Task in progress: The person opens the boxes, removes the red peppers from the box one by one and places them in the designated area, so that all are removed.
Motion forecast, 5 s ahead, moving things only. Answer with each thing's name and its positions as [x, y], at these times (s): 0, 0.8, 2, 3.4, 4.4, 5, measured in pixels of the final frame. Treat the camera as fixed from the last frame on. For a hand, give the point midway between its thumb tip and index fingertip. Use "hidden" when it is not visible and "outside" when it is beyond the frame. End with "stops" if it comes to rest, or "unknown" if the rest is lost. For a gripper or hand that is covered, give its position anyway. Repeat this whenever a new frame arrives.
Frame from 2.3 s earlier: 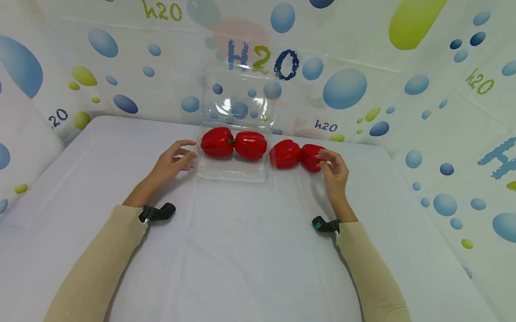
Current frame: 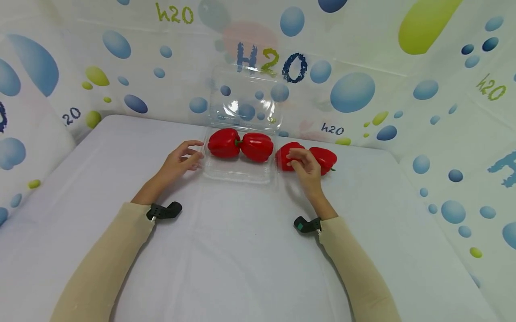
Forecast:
right hand: [286, 155] [276, 152] [265, 148] [253, 145] [253, 151] [252, 153]

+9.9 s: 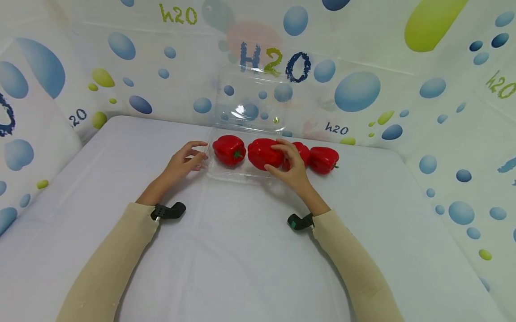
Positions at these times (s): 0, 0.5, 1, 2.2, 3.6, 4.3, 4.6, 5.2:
red bell pepper: [266, 154] [269, 152] [274, 152] [286, 152] [299, 156] [301, 158] [303, 159] [304, 162]
right hand: [264, 157] [268, 156] [273, 155] [285, 156] [297, 159] [299, 161] stops

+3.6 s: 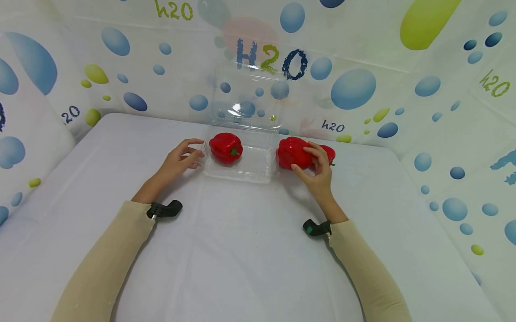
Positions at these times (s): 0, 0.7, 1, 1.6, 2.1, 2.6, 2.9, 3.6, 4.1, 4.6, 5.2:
red bell pepper: [296, 154] [297, 156] [299, 157] [301, 160] [303, 162] [301, 165] [301, 166] [299, 169] [298, 170] stops
right hand: [294, 157] [296, 158] [298, 159] [300, 160] [301, 162] [297, 166] [297, 166] [294, 169] stops

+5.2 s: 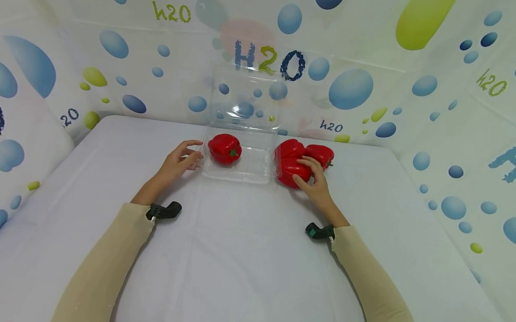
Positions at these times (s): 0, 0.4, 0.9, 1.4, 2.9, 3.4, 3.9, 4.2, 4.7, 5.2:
right hand: [290, 168] [291, 168] [293, 166] [295, 166] [297, 165] [296, 166] [292, 167] [288, 168] [277, 167] [270, 166]

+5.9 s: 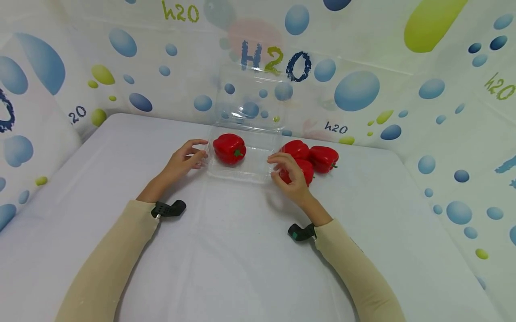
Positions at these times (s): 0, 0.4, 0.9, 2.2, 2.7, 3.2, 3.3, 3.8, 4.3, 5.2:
right hand: [265, 169] [260, 168] [254, 167] [241, 162] [237, 158] [232, 156] [230, 155] [228, 151] stops

